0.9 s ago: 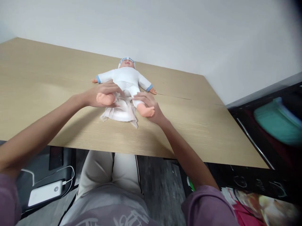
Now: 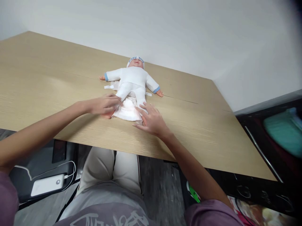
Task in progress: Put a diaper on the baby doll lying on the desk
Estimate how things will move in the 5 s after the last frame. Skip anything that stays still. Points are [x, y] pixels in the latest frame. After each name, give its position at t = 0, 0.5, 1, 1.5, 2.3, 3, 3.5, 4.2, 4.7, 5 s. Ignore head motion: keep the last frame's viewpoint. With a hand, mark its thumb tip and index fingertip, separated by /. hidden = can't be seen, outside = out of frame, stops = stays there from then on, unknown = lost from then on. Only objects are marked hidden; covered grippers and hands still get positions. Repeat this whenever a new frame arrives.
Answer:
white diaper with orange print: [128, 107] [133, 100] [134, 86] [133, 96] [132, 99] [132, 98] [133, 97] [132, 96] [128, 98] [128, 98]
left hand: [117, 111]/[123, 108] [124, 99]/[123, 98] [132, 70]/[129, 75] unknown
right hand: [134, 122]/[135, 108] [146, 104]/[141, 104] [144, 75]/[142, 82] [147, 88]/[148, 92] [148, 102]/[153, 104] [142, 88]/[144, 93] [144, 101]/[141, 89] [144, 98]/[142, 88] [119, 90]/[120, 88] [120, 91]/[120, 79]

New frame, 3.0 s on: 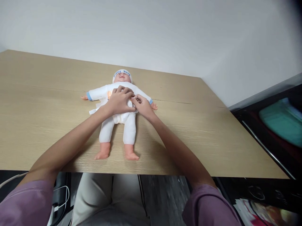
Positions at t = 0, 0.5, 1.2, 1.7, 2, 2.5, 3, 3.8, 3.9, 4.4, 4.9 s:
left hand: [134, 108]/[135, 98] [126, 99]/[124, 90] [103, 101]/[97, 102] [98, 105]/[91, 108] [109, 95]/[104, 101] [112, 94]/[110, 95] [108, 94]/[105, 93] [120, 120]/[113, 119] [120, 120]/[113, 120] [118, 120]/[115, 120] [118, 119]/[110, 116]
right hand: [130, 97]/[134, 102] [134, 112]/[130, 98] [133, 108]/[130, 98] [106, 102]/[107, 100] [107, 103]/[106, 90] [112, 94]/[111, 86] [125, 90]/[120, 86] [123, 120]/[126, 123] [123, 121]/[125, 123] [123, 124]/[124, 122] [124, 122]/[128, 119]

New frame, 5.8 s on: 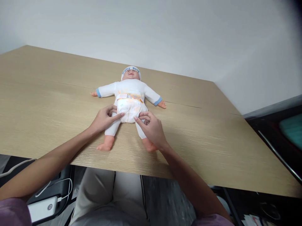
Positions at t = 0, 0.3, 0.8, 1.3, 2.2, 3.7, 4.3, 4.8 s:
left hand: [125, 114]/[121, 112] [125, 110]/[122, 114] [123, 105]/[119, 113] [122, 106]/[118, 113] [126, 113]/[126, 113] [124, 108]/[124, 115] [121, 104]/[120, 115] [125, 112]/[122, 116]

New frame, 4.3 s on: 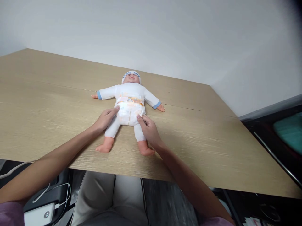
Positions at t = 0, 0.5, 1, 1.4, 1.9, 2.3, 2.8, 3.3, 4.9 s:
baby doll in white outfit: [130, 102] [130, 102] [130, 102] [130, 102] [130, 102] [130, 102] [130, 102] [129, 101] outside
white diaper with orange print: [130, 111] [130, 111] [130, 111] [129, 111] [130, 111] [130, 111] [129, 111] [129, 111] outside
left hand: [122, 107]/[121, 117] [126, 114]/[123, 118] [127, 118]/[123, 120] [127, 124]/[124, 117] [125, 124]/[124, 118] [125, 120]/[126, 116] [118, 113]/[118, 112] [112, 97]/[106, 88] outside
right hand: [137, 114]/[142, 124] [132, 120]/[135, 123] [129, 123]/[135, 124] [131, 121]/[134, 124] [129, 123]/[133, 123] [131, 122]/[134, 121] [140, 131]/[142, 116] [146, 103]/[150, 93] [139, 214]/[132, 198]

